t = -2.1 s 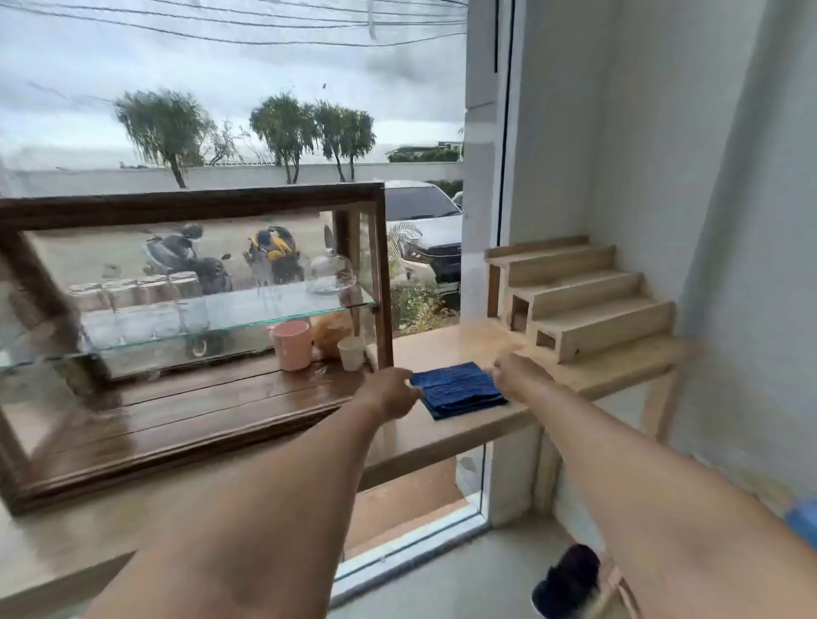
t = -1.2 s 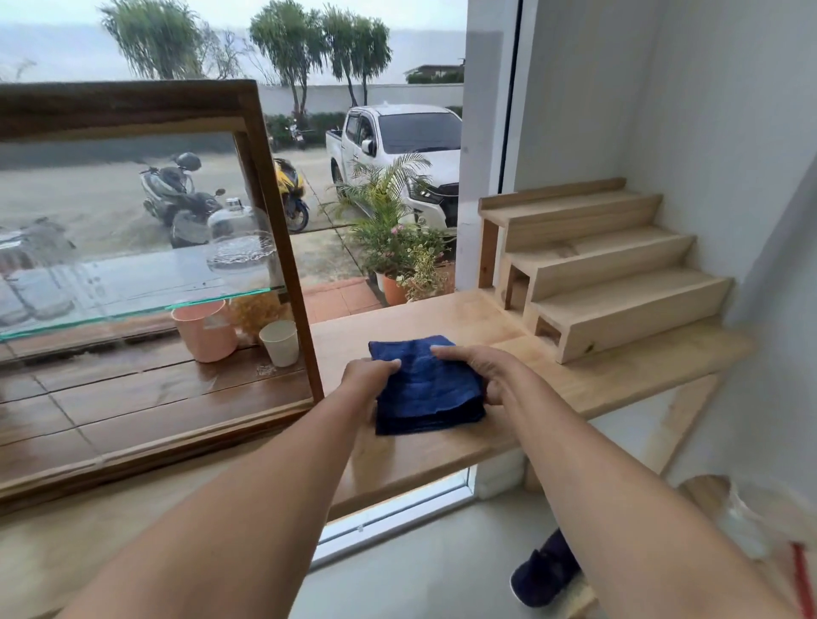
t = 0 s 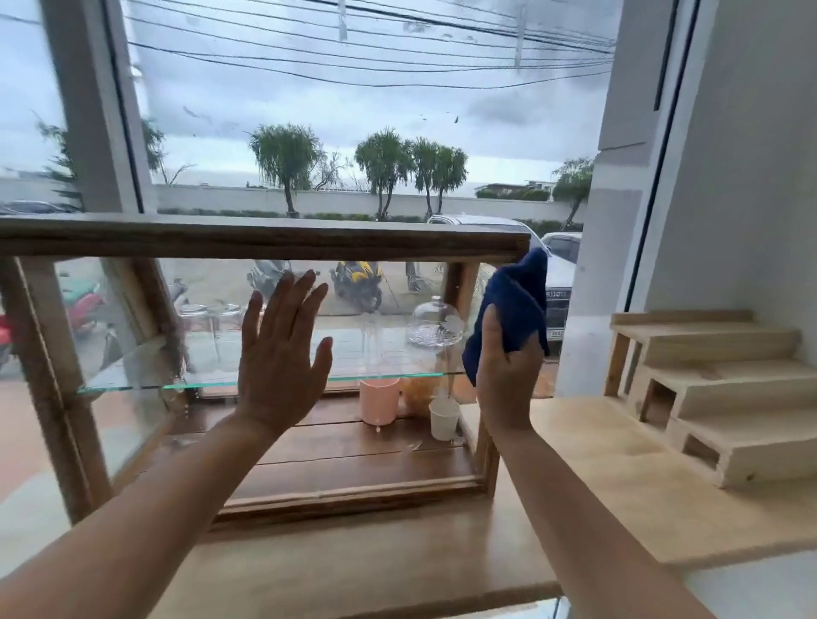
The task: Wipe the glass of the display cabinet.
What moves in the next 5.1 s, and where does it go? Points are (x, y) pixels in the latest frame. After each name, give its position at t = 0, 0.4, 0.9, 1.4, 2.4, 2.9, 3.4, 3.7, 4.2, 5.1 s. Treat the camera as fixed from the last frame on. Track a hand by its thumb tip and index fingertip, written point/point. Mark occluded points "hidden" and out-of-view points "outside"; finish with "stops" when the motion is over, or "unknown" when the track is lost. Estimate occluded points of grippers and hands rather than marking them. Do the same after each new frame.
dark blue rag: (511, 314) (488, 307) (476, 344) (472, 307) (354, 311) (397, 301) (402, 410) (417, 338) (461, 305) (461, 415)
left hand: (323, 338)/(318, 285) (303, 329)/(298, 276) (301, 340)/(286, 287) (299, 354)/(286, 291) (303, 399)/(281, 294) (302, 435)/(293, 331) (303, 438)/(294, 332) (317, 442)/(306, 333) stops
right hand: (494, 305)/(499, 295) (455, 326)/(470, 287) (437, 359)/(462, 318) (434, 330)/(455, 285) (324, 346)/(324, 296) (355, 339)/(367, 285) (393, 434)/(373, 404) (389, 372)/(390, 327) (431, 338)/(437, 290) (448, 440)/(443, 401)

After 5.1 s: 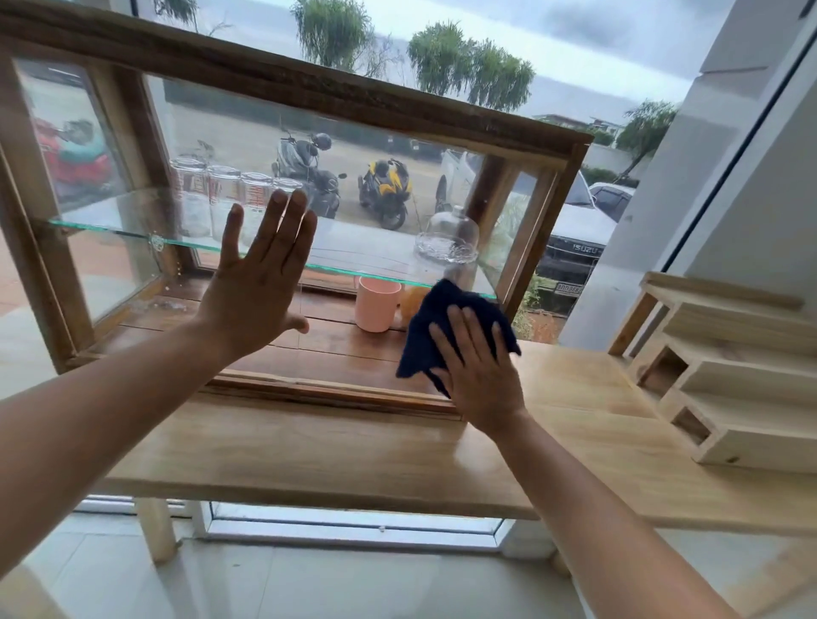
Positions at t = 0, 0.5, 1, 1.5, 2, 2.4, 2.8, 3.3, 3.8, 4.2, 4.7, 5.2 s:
dark blue rag: (456, 336) (473, 296) (471, 229) (459, 323) (402, 345) (430, 212) (393, 353) (328, 180) (427, 204) (348, 186) (464, 214) (339, 312)
left hand: (297, 330)/(302, 209) (297, 329)/(300, 209) (302, 329)/(301, 210) (302, 329)/(300, 211) (291, 325)/(296, 209) (281, 317)/(272, 197) (281, 316)/(273, 197) (282, 318)/(275, 198) (281, 318)/(275, 200) (282, 317)/(275, 198) (281, 317)/(276, 200) (285, 311)/(275, 197)
right hand: (436, 358)/(439, 317) (438, 321)/(459, 274) (419, 248)/(473, 197) (437, 340)/(439, 296) (394, 364)/(375, 332) (387, 233)/(415, 175) (397, 371)/(366, 340) (310, 202)/(296, 147) (393, 234)/(396, 172) (331, 209)/(315, 150) (409, 242)/(441, 177) (325, 332)/(302, 298)

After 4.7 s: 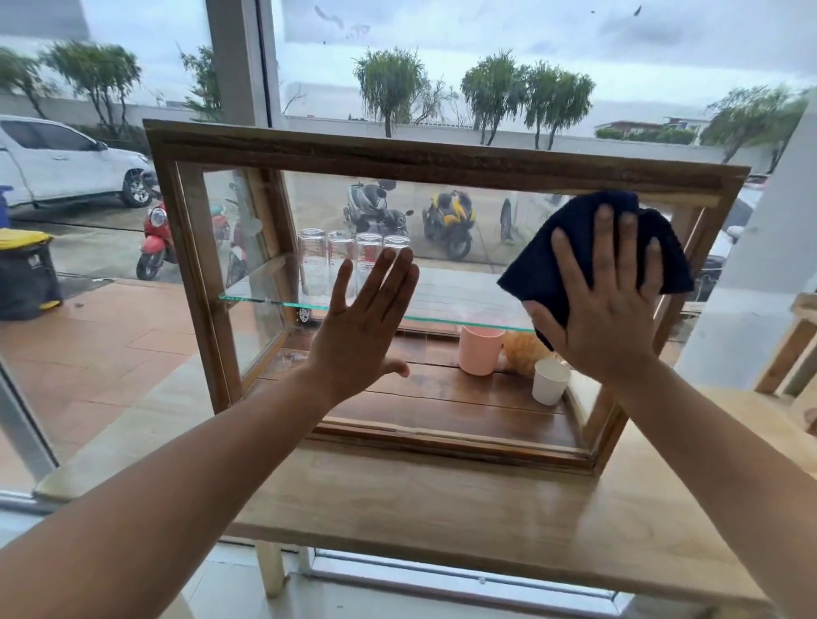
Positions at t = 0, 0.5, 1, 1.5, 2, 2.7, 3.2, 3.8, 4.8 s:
dark blue rag: (596, 262) (459, 363) (516, 265) (504, 410) (481, 394) (580, 372) (475, 390) (476, 313) (476, 312)
left hand: (405, 370)/(403, 264) (408, 365)/(404, 262) (405, 369)/(404, 263) (402, 368)/(402, 288) (404, 365)/(405, 290) (398, 364)/(404, 290) (400, 364)/(403, 289) (402, 364)/(404, 289) (295, 354)/(257, 258)
right hand: (533, 293)/(568, 227) (446, 384)/(424, 352) (471, 290)/(483, 235) (499, 423)/(474, 397) (458, 426)/(450, 378) (541, 388)/(557, 335) (468, 408)/(447, 374) (445, 332)/(452, 282) (451, 324)/(454, 276)

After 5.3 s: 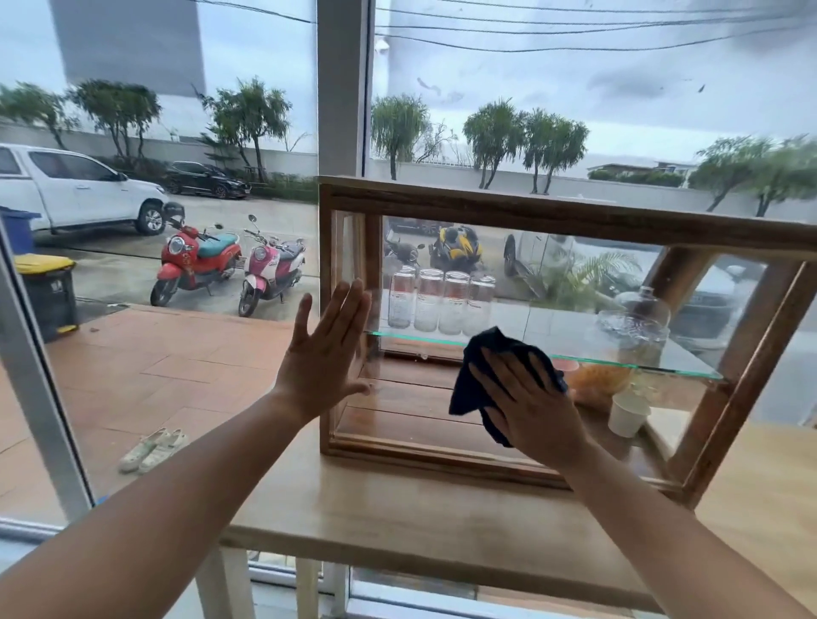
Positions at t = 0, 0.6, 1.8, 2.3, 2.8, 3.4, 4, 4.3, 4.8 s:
dark blue rag: (503, 380) (475, 287) (393, 276) (407, 385) (373, 353) (417, 318) (476, 301) (443, 418) (406, 376)
left hand: (368, 395)/(356, 296) (355, 382)/(354, 294) (329, 266)/(343, 213) (330, 281)/(343, 224) (333, 286)/(344, 230) (361, 292)/(342, 232) (368, 306)/(345, 237) (359, 306)/(338, 234) (354, 307)/(350, 230)
right hand: (488, 393)/(478, 355) (442, 295)/(465, 251) (377, 295)/(368, 251) (425, 396)/(386, 371) (367, 366)/(347, 331) (402, 337)/(391, 295) (455, 316)/(449, 274) (461, 424)/(424, 403) (399, 394)/(381, 359)

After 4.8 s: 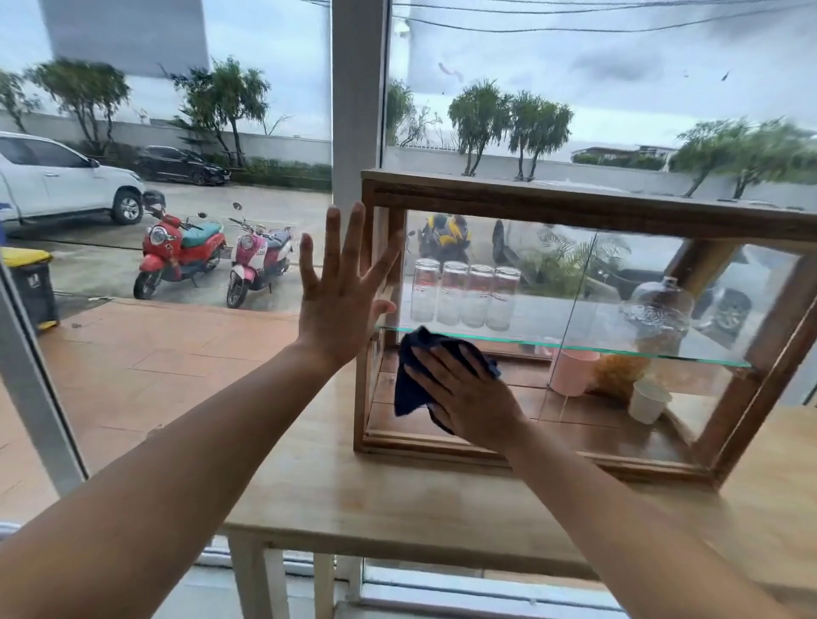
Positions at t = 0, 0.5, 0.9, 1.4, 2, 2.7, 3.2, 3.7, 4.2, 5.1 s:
dark blue rag: (442, 373) (507, 282) (488, 393) (442, 386) (457, 354) (426, 269) (409, 375) (439, 437) (553, 326) (467, 311)
left hand: (391, 306)/(392, 227) (388, 304)/(391, 226) (385, 306)/(385, 232) (383, 306)/(382, 234) (384, 306)/(383, 234) (364, 293)/(363, 232) (394, 289)/(377, 226) (400, 309)/(371, 236) stops
right hand: (434, 391)/(416, 356) (479, 295)/(485, 248) (482, 406)/(457, 374) (436, 401)/(413, 370) (445, 370)/(428, 334) (405, 284)/(405, 237) (400, 390)/(379, 357) (431, 459)/(417, 426) (520, 338)/(531, 292) (439, 326)/(442, 282)

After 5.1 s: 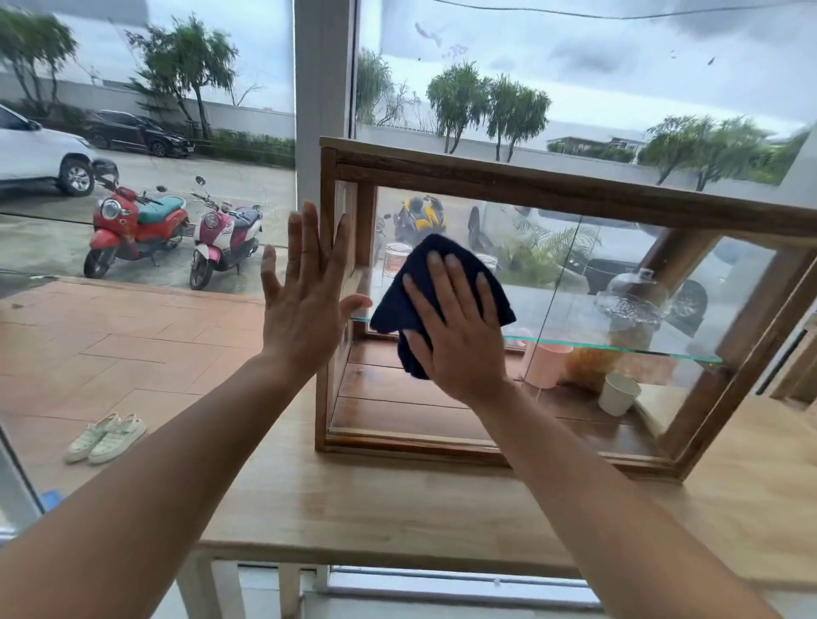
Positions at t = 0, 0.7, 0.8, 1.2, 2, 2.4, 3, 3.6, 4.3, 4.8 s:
dark blue rag: (440, 301) (441, 300) (412, 351) (506, 298) (487, 272) (464, 401) (407, 276) (415, 265) (491, 269) (467, 345)
left hand: (362, 297)/(335, 220) (363, 297)/(333, 219) (363, 298)/(332, 220) (361, 298)/(333, 219) (363, 294)/(335, 220) (364, 296)/(336, 222) (359, 289)/(336, 220) (331, 289)/(337, 219) (360, 286)/(338, 220) (353, 284)/(338, 219)
right hand: (410, 317)/(413, 269) (412, 317)/(416, 269) (398, 370)/(383, 331) (472, 314)/(482, 265) (455, 281)/(470, 233) (457, 410)/(429, 384) (385, 290)/(376, 243) (380, 279)/(386, 226) (455, 282)/(459, 230) (448, 355)/(430, 318)

